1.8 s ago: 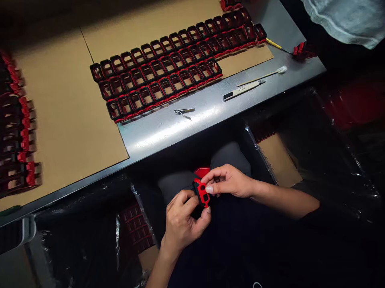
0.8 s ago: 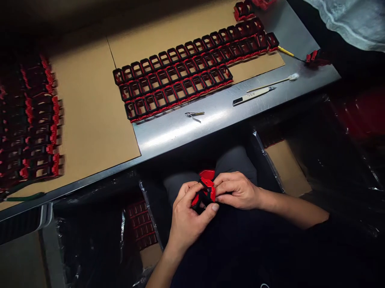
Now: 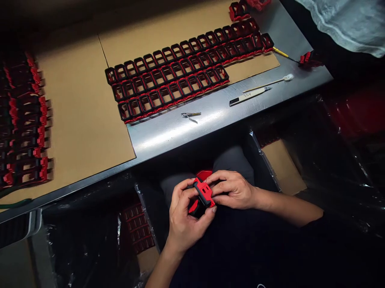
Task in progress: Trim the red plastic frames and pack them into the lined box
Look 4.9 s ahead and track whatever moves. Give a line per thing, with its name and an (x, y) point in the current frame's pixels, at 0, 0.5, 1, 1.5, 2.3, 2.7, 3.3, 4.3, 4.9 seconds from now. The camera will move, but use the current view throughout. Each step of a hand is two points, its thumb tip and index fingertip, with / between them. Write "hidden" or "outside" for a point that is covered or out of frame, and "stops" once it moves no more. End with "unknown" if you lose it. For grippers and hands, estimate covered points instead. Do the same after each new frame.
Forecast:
red and black plastic frame: (204, 194) (210, 195) (216, 199) (212, 199) (194, 204) (209, 205) (207, 205) (206, 204) (188, 210)
red and black plastic frame: (194, 207) (198, 209) (202, 211) (200, 212) (185, 218) (195, 215) (194, 216) (193, 214) hidden
metal nail clipper: (191, 116) (191, 116) (191, 116) (191, 116) (197, 124) (223, 203) (221, 204) (220, 209) (201, 136)
left hand: (210, 202)/(202, 194) (207, 202)/(204, 197) (213, 209)/(198, 187) (211, 210)/(203, 181) (205, 217)/(187, 187) (216, 216)/(201, 185) (215, 216)/(197, 187) (216, 221)/(196, 187) (202, 222)/(180, 198)
right hand: (210, 199)/(207, 198) (212, 190)/(207, 187) (223, 192)/(218, 192) (219, 189)/(213, 188) (199, 129)/(200, 124) (224, 220)/(225, 212) (222, 218)/(222, 211) (221, 219)/(219, 217) (201, 142)/(207, 141)

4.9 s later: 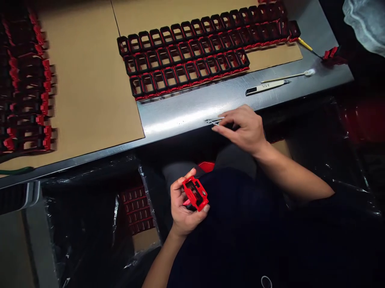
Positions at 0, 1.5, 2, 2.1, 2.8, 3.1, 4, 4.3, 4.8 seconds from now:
red and black plastic frame: (196, 194) (201, 192) (202, 190) (203, 190) (205, 188) (209, 184) (258, 157) (266, 152) hidden
red and black plastic frame: hidden hidden hidden hidden hidden hidden (206, 174) (213, 181) (207, 172)
metal nail clipper: (215, 121) (211, 104) stops
left hand: (209, 206)/(188, 181) (214, 205)/(196, 180) (215, 204)/(195, 175) (216, 202)/(195, 175) (217, 199)/(200, 173) (217, 192)/(204, 167) (215, 173)/(205, 163) (212, 165)/(211, 158) (198, 162)/(205, 157)
right hand: (214, 128)/(220, 128) (209, 191)/(206, 196) (209, 192)/(206, 190) (210, 193)/(207, 190) (213, 191)/(209, 188) (216, 190)/(215, 182) unknown

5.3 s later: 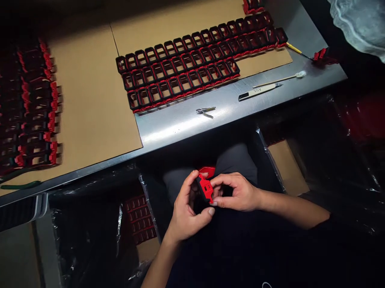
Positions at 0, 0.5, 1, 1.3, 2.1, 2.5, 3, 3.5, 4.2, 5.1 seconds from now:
red and black plastic frame: (205, 190) (206, 193) (211, 192) (210, 190) (204, 191) (204, 193) (206, 191) (208, 193) (211, 196) (214, 192)
left hand: (212, 208)/(198, 172) (213, 204)/(201, 176) (211, 201)/(207, 174) (210, 199)/(204, 171) (212, 199)/(197, 174) (214, 201)/(198, 174) (211, 200)/(200, 173) (210, 200)/(205, 175) (212, 203)/(202, 172) (217, 204)/(186, 175)
right hand: (212, 205)/(206, 191) (219, 198)/(207, 186) (217, 192)/(213, 191) (217, 197)/(215, 195) (216, 207)/(213, 201) (215, 206)/(214, 203) (215, 202)/(212, 201) (216, 198)/(214, 197) (220, 197)/(211, 191) (218, 183)/(212, 189)

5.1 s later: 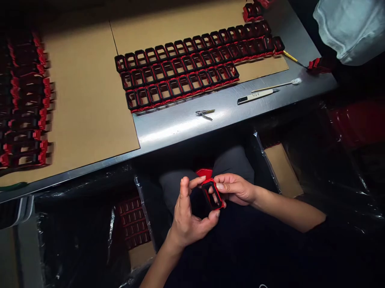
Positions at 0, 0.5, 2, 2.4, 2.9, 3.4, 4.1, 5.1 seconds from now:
red and black plastic frame: (212, 195) (209, 192) (199, 197) (200, 198) (200, 201) (208, 196) (208, 198) (206, 192)
metal nail clipper: (205, 114) (205, 114) (205, 114) (205, 113) (209, 113) (225, 188) (225, 191) (220, 194)
left hand: (215, 207)/(185, 177) (212, 209)/(204, 176) (210, 208)/(189, 190) (210, 209)/(190, 190) (207, 211)/(192, 188) (212, 207)/(186, 178) (214, 203)/(194, 173) (207, 201)/(201, 177)
right hand: (217, 186)/(210, 192) (214, 204)/(210, 201) (210, 127)/(210, 114) (206, 121)/(210, 110) (212, 121)/(213, 115) (230, 189)/(222, 185) (224, 198)/(217, 194) (221, 200)/(211, 189)

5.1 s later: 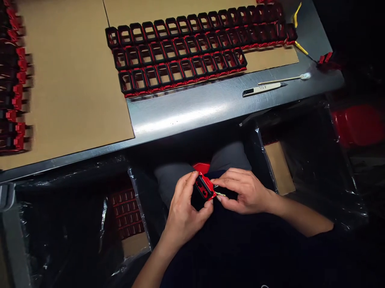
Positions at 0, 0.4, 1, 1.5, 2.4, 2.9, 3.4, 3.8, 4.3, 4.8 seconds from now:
red and black plastic frame: (205, 187) (209, 194) (209, 195) (208, 195) (208, 199) (207, 199) (203, 203) (216, 199) (215, 204) (200, 211)
metal nail clipper: (220, 190) (226, 193) (225, 198) (226, 198) (225, 194) (224, 193) (213, 104) stops
left hand: (205, 196)/(200, 171) (208, 205)/(204, 176) (208, 205)/(204, 177) (208, 205)/(191, 172) (210, 208)/(184, 175) (208, 210)/(181, 176) (206, 208)/(199, 182) (211, 208)/(216, 180) (212, 212)/(214, 185) (205, 213)/(195, 203)
right hand: (219, 196)/(210, 184) (228, 200)/(222, 191) (226, 209)/(224, 207) (226, 211)/(223, 208) (226, 201)/(225, 200) (226, 200)/(226, 198) (216, 116)/(216, 108) (214, 199)/(210, 199) (213, 204)/(212, 203) (211, 207)/(206, 216)

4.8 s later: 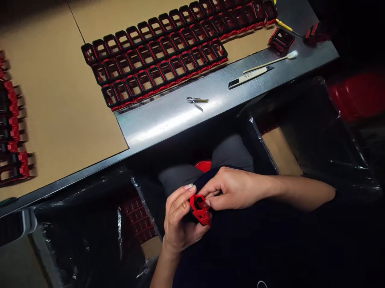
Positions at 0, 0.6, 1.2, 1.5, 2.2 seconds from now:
red and black plastic frame: (201, 210) (204, 213) (203, 215) (204, 214) (192, 198)
left hand: (208, 210)/(192, 203) (211, 216)/(197, 210) (212, 217)/(194, 209) (213, 218)/(194, 209) (203, 217)/(180, 182)
right hand: (211, 204)/(207, 213) (209, 209)/(209, 216) (213, 210)/(212, 218) (207, 209)/(210, 214) (210, 210)/(197, 206)

